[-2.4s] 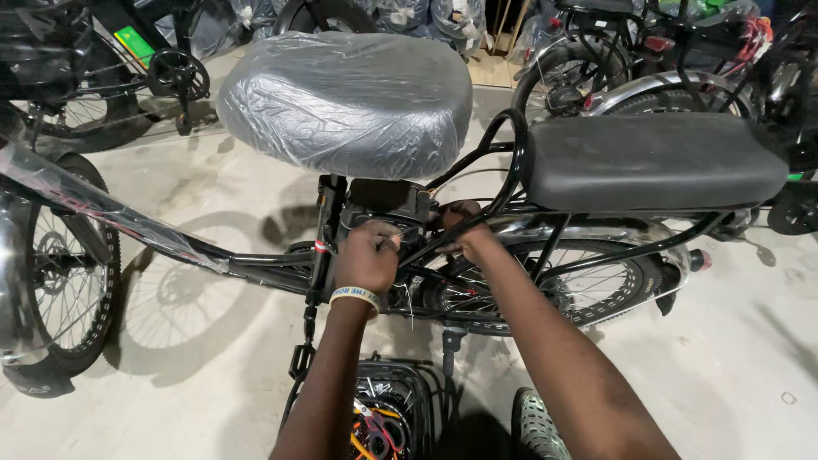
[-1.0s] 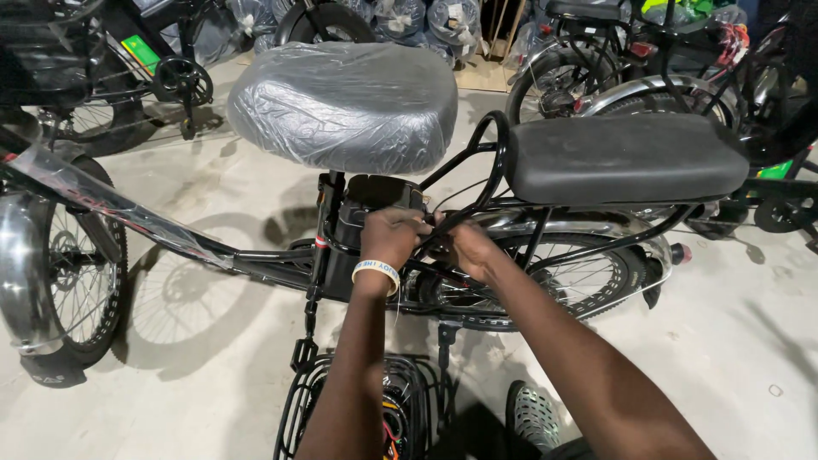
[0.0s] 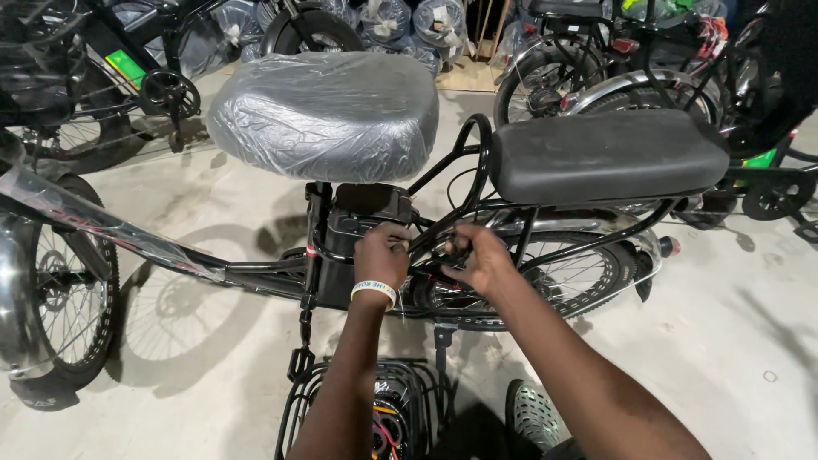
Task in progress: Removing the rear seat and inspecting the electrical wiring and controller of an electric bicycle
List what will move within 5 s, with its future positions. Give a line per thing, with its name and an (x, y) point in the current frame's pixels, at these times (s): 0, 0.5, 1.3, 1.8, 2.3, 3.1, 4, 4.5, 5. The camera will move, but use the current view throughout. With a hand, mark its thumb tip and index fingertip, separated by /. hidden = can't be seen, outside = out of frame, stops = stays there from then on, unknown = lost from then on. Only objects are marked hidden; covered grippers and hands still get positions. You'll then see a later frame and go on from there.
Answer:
thin black cable: (450, 198) (462, 192) (440, 198) (426, 192) (430, 195) (432, 190) (455, 193) (460, 182) (468, 180)
left hand: (399, 244)/(412, 239) (455, 259)/(454, 233) (445, 241)/(450, 228) (437, 237)/(428, 226) (435, 247)/(427, 233) (447, 239)/(439, 226) (477, 223)/(476, 203) (450, 201)/(464, 200) (457, 204)/(454, 210)
right hand: (458, 230)/(459, 230) (457, 230)/(465, 223) (458, 240)/(463, 237) (425, 233)/(427, 228) (428, 229)/(432, 217) (452, 215)/(442, 198) (469, 261)/(473, 218) (466, 235)/(468, 234) (484, 226)/(486, 230)

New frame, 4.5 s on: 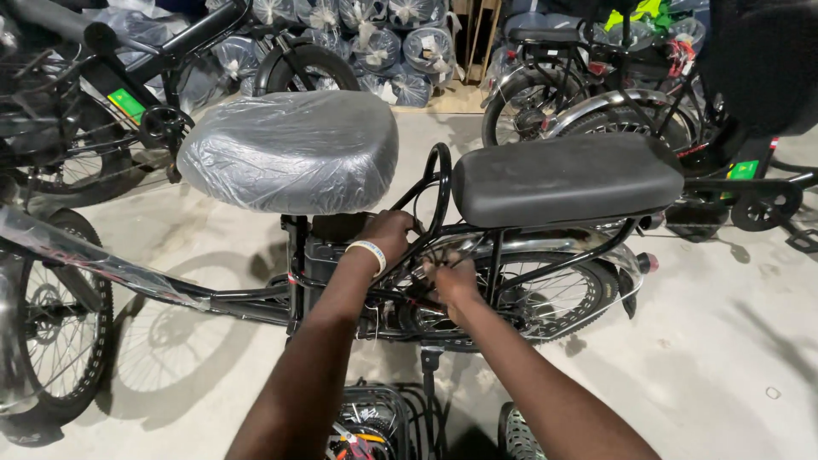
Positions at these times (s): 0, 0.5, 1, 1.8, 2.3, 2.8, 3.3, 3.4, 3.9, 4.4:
thin black cable: (415, 211) (424, 208) (422, 212) (421, 205) (415, 229) (404, 226) (410, 196) (407, 195) (399, 205) (414, 212)
left hand: (403, 230)/(419, 228) (414, 232)/(413, 237) (421, 218)/(412, 231) (426, 217)/(440, 210) (410, 209)/(409, 207) (391, 220)/(378, 218) (385, 200)/(378, 219) (376, 218)/(379, 211) (351, 228)/(358, 246) (331, 232)/(335, 247)
right hand: (424, 262)/(428, 260) (438, 253)/(442, 257) (436, 252)/(448, 249) (421, 252)/(428, 237) (440, 244)/(452, 241) (427, 237)/(433, 231) (430, 236)/(436, 231) (439, 244)/(442, 238) (435, 221)/(441, 218) (445, 242)/(440, 246)

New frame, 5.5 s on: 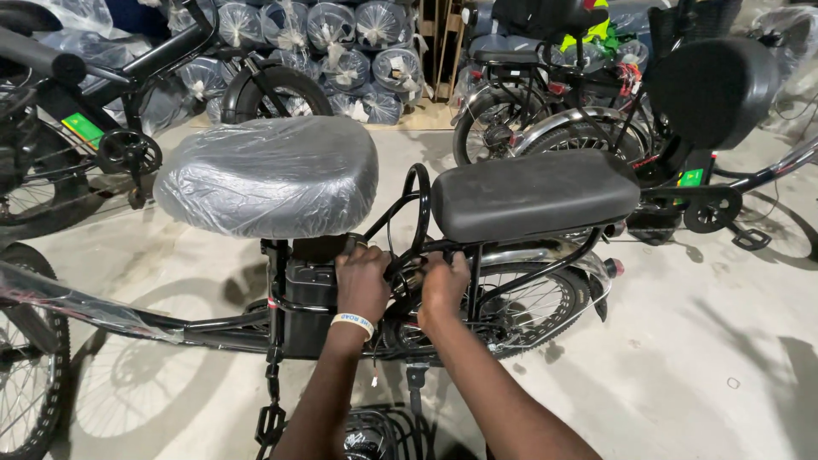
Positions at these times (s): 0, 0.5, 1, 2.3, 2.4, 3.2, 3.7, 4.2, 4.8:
thin black cable: (389, 236) (390, 237) (396, 229) (359, 244) stops
left hand: (377, 276)/(390, 266) (376, 274)/(393, 261) (383, 271)/(399, 254) (505, 192)/(445, 182) (512, 192)/(453, 179) (503, 189)/(443, 192) (493, 187)/(441, 190) (511, 243)/(465, 187) (471, 204)/(419, 203)
right hand: (436, 255)/(460, 252) (450, 268)/(444, 260) (432, 250)/(431, 245) (616, 186)/(652, 177) (626, 184)/(657, 175) (630, 177)/(657, 173) (635, 183)/(657, 172) (672, 174)/(680, 170) (628, 201)/(658, 203)

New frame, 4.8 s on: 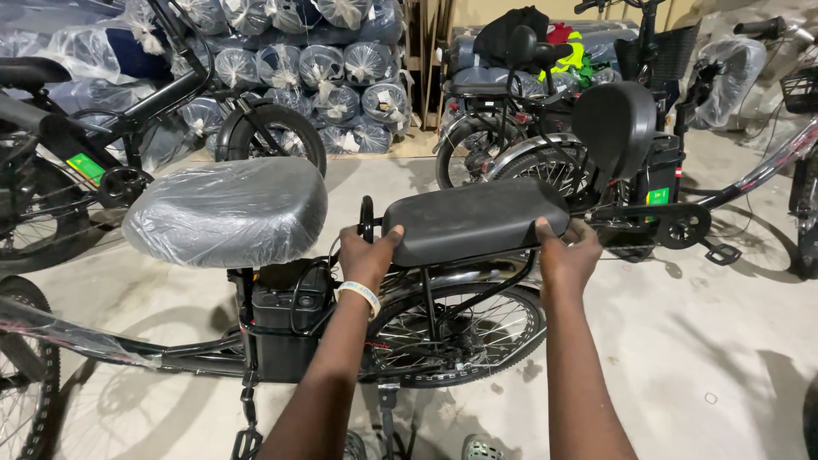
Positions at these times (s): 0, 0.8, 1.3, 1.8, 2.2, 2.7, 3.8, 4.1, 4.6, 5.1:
black padded rear seat: (474, 221) (480, 219) (478, 219) (481, 213) (487, 194) (492, 329) outside (434, 459) stops
left hand: (398, 229)/(359, 229) (394, 242)/(384, 231) (390, 232)/(381, 237) (410, 235)/(393, 219) (397, 248)/(377, 214) (422, 387)/(406, 333) (372, 351)/(370, 335) (375, 353)/(372, 337) (380, 284)/(378, 262) (410, 248)/(409, 241)
right hand: (542, 222)/(571, 223) (543, 210)/(578, 212) (559, 208)/(578, 218) (552, 207)/(581, 218) (575, 186)/(577, 186) (582, 243)/(567, 253) outside outside (436, 288)/(442, 280) (443, 238)/(448, 214)

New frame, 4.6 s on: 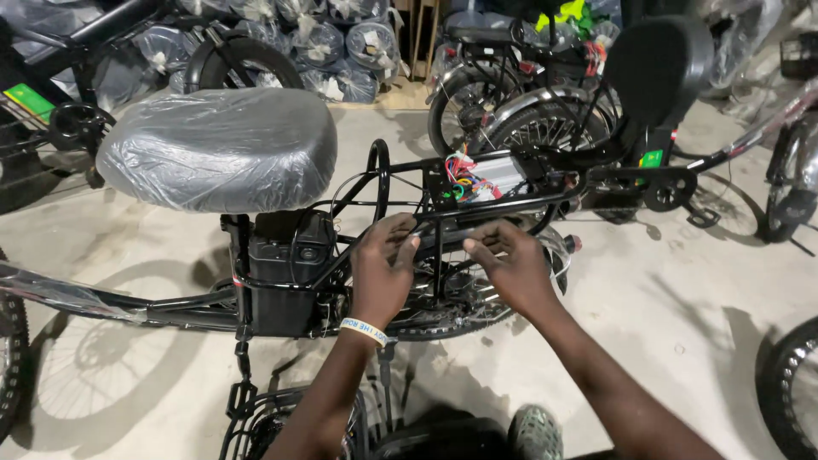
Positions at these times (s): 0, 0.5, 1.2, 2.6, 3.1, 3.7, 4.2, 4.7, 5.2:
silver controller box with colored wires: (493, 175) (487, 175) (482, 168) (501, 164) (499, 168) (523, 115) (565, 158) stops
left hand: (412, 237)/(409, 212) (429, 201)/(426, 194) (424, 195)/(429, 185) (454, 171)/(458, 162) (459, 165)/(462, 153) (453, 154)/(456, 143) (464, 169)/(475, 155) (443, 211)/(438, 191) (410, 245)/(403, 231)
right hand: (468, 242)/(473, 235) (477, 189)/(484, 163) (478, 167)/(488, 165) (487, 185)/(508, 139) (516, 192)/(509, 144) (511, 141)/(526, 83) (547, 175)/(588, 143) (546, 185)/(563, 151) (459, 197)/(467, 179)

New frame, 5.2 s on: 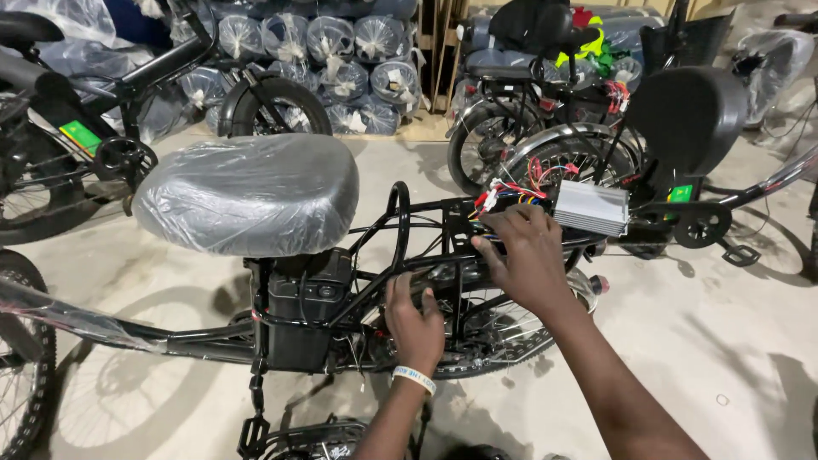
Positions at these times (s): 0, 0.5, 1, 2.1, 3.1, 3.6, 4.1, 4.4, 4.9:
silver controller box with colored wires: (588, 208) (588, 208) (588, 208) (588, 208) (588, 208) (588, 208) (618, 222) (619, 229) (567, 295)
thin black cable: (371, 230) (371, 230) (378, 232) (380, 256) (388, 244) (387, 252) (394, 250) (404, 245) (398, 250)
left hand: (423, 290)/(415, 275) (421, 267)/(412, 236) (416, 223)/(424, 228) (426, 261)/(422, 258) (425, 227)/(418, 234) (450, 233)/(448, 230) (431, 233)/(432, 232) (435, 227)/(441, 226) (434, 235)/(430, 221)
right hand: (474, 243)/(482, 223) (489, 232)/(492, 231) (486, 235)/(494, 239) (509, 199)/(530, 187) (527, 216)/(528, 185) (512, 225)/(513, 200) (484, 213)/(483, 209) (495, 220)/(502, 217) (518, 205)/(537, 198)

